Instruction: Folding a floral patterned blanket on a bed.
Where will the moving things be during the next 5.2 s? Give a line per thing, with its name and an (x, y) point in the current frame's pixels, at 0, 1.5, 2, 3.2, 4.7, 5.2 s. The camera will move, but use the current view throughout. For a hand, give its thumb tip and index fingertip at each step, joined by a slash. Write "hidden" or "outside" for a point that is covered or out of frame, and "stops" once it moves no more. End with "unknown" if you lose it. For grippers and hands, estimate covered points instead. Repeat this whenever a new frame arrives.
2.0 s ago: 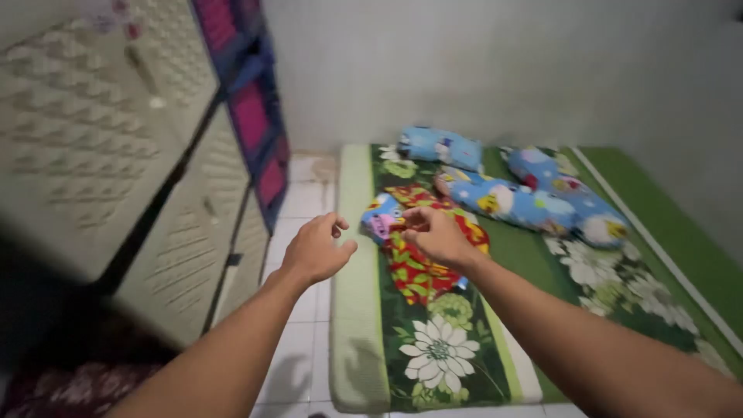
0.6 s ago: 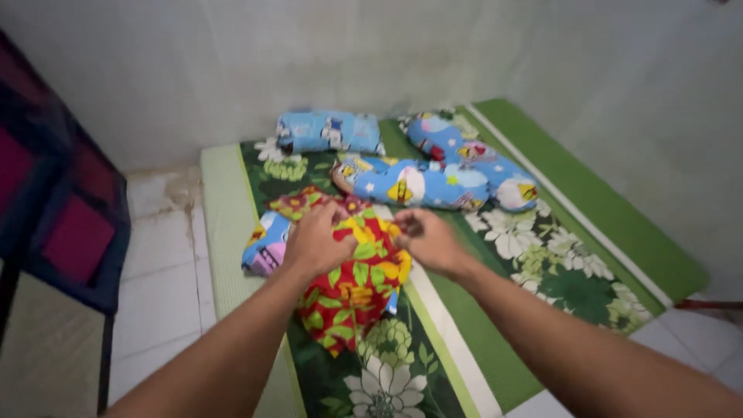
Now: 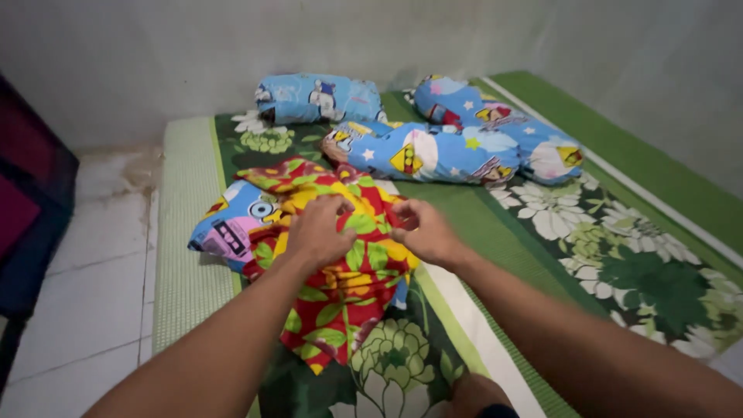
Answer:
red floral blanket: (337, 265) (334, 268) (330, 254) (445, 161) (535, 29) outside
left hand: (353, 234)/(347, 212) (341, 253)/(343, 237) (339, 218)/(345, 209) (236, 26)/outside outside outside
right hand: (392, 234)/(396, 213) (357, 269)/(363, 264) (352, 216)/(354, 218) outside outside outside

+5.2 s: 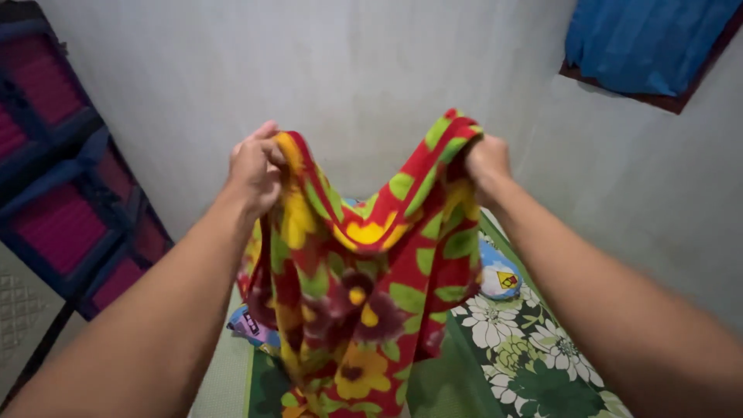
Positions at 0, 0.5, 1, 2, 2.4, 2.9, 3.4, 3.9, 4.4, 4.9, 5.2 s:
red floral blanket: (360, 290) (372, 302) (367, 314) (373, 295) (342, 293) (316, 304) (327, 298) (346, 281) (341, 305) (354, 302) (348, 299)
left hand: (276, 148)/(275, 121) (359, 191)/(344, 160) (363, 221)/(361, 196) (368, 224)/(370, 187) (320, 189)/(342, 177) (305, 212)/(318, 204) (294, 190)/(300, 193) (278, 179)/(288, 180) (364, 202)/(370, 215) (366, 197)/(372, 206) (339, 187)/(348, 204)
right hand: (462, 128)/(450, 143) (392, 194)/(389, 167) (376, 227)/(368, 228) (387, 204)/(390, 203) (356, 201)/(363, 201) (329, 208)/(336, 214) (358, 221)/(358, 219) (422, 201)/(418, 192) (381, 196)/(368, 184) (370, 200)/(368, 190) (370, 200)/(383, 164)

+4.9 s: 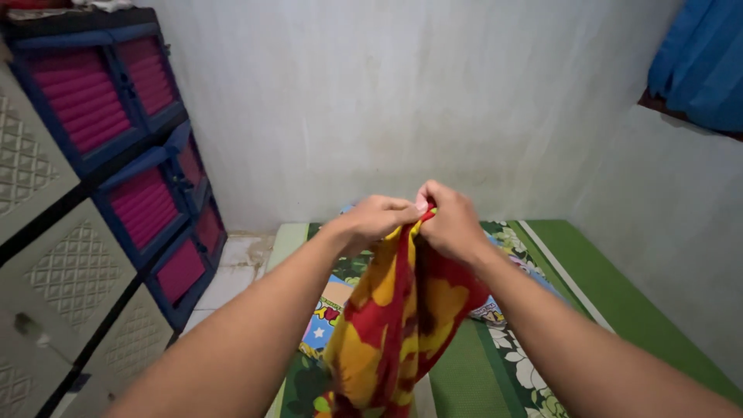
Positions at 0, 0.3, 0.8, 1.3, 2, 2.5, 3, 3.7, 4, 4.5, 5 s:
red floral blanket: (395, 313) (388, 310) (388, 317) (390, 315) (401, 310) (398, 310) (393, 328) (392, 324) (393, 330) (396, 333) (396, 296)
left hand: (419, 209)/(423, 219) (392, 197)/(399, 214) (392, 223)/(397, 221) (396, 212)/(402, 220) (415, 209)/(424, 214) (416, 209)/(423, 209) (428, 216)/(436, 219) (428, 201)/(437, 206) (435, 207)/(443, 210) (436, 228)/(432, 205) (327, 276)/(326, 270)
right hand: (422, 213)/(422, 203) (422, 213)/(439, 179) (405, 232)/(400, 232) (408, 232)/(413, 235) (414, 232)/(430, 244) (434, 229)/(454, 229) (445, 235)/(426, 220) (443, 210)/(446, 209) (439, 219)/(443, 214) (446, 209)/(447, 213) (513, 140)/(511, 137)

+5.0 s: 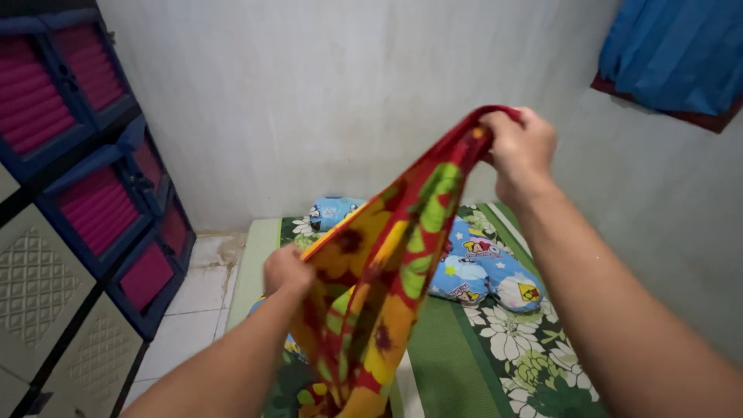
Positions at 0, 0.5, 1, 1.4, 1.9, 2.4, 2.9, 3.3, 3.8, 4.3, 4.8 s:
red floral blanket: (377, 279) (374, 310) (383, 331) (400, 312) (389, 308) (378, 310) (380, 312) (397, 314) (396, 321) (397, 303) (395, 320)
left hand: (307, 265)/(306, 258) (246, 296)/(235, 307) (351, 240)/(362, 227) (364, 230)/(371, 214) (275, 230)/(269, 220) (223, 207)/(218, 212) (191, 211)/(206, 225) (303, 185)/(311, 204) (220, 190)/(237, 212) (213, 239)/(231, 242) (280, 225)/(294, 229)
right hand: (482, 117)/(481, 115) (523, 157)/(530, 157) (408, 227)/(418, 221) (428, 215)/(434, 212) (499, 196)/(498, 193) (584, 189)/(591, 200) (541, 182)/(561, 212) (416, 213)/(427, 210) (533, 248)/(526, 245) (622, 189)/(621, 188) (545, 181)/(551, 174)

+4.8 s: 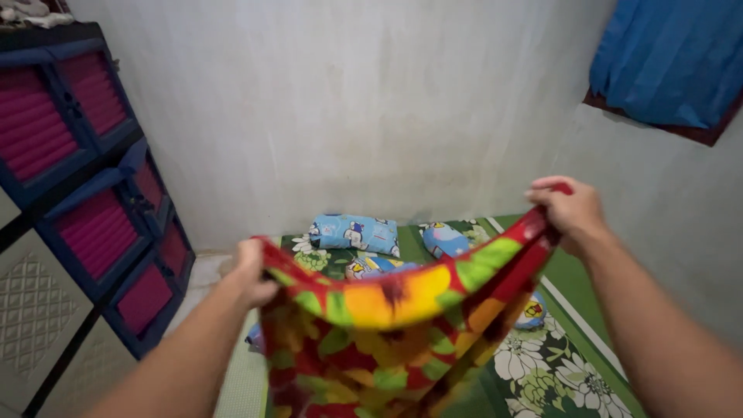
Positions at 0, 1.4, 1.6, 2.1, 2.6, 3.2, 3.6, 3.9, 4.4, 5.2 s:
red floral blanket: (389, 337) (391, 295) (398, 287) (409, 289) (434, 269) (400, 318) (395, 314) (398, 311) (427, 266) (398, 319)
left hand: (273, 245)/(287, 249) (319, 276)/(319, 265) (330, 239)/(327, 227) (320, 290)/(314, 285) (366, 333)/(368, 316) (377, 228)/(372, 224) (409, 218)/(401, 217) (357, 243)/(359, 222) (264, 269)/(261, 255) (390, 231)/(396, 217)
right hand: (529, 195)/(533, 189) (478, 153)/(477, 167) (507, 170)/(504, 189) (511, 120)/(507, 137) (539, 54)/(531, 74) (469, 198)/(469, 213) (413, 239)/(418, 214) (428, 195)/(428, 173) (575, 132)/(594, 122) (414, 240)/(422, 235)

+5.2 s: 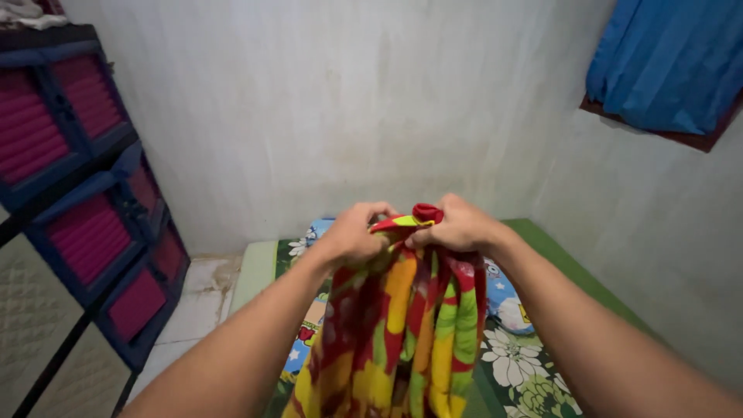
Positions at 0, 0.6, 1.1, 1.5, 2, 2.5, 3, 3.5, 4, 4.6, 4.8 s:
red floral blanket: (395, 325) (402, 292) (422, 282) (403, 329) (394, 318) (392, 303) (376, 316) (339, 366) (377, 384) (405, 360) (403, 356)
left hand: (388, 238)/(394, 224) (297, 244)/(297, 233) (287, 247)/(285, 242) (403, 216)/(399, 210) (314, 265)/(321, 244) (219, 244)/(220, 232) (243, 166)/(241, 153) (288, 203)/(286, 205) (326, 258)/(330, 257) (409, 239)/(424, 250) (413, 262)/(425, 269)
right hand: (411, 247)/(420, 242) (456, 174)/(464, 182) (503, 157)/(518, 174) (413, 233)/(446, 230) (445, 220)/(457, 220) (483, 221)/(495, 223) (452, 239)/(461, 238) (435, 202)/(448, 206) (429, 222)/(433, 231) (405, 230)/(409, 233) (404, 242)/(400, 238)

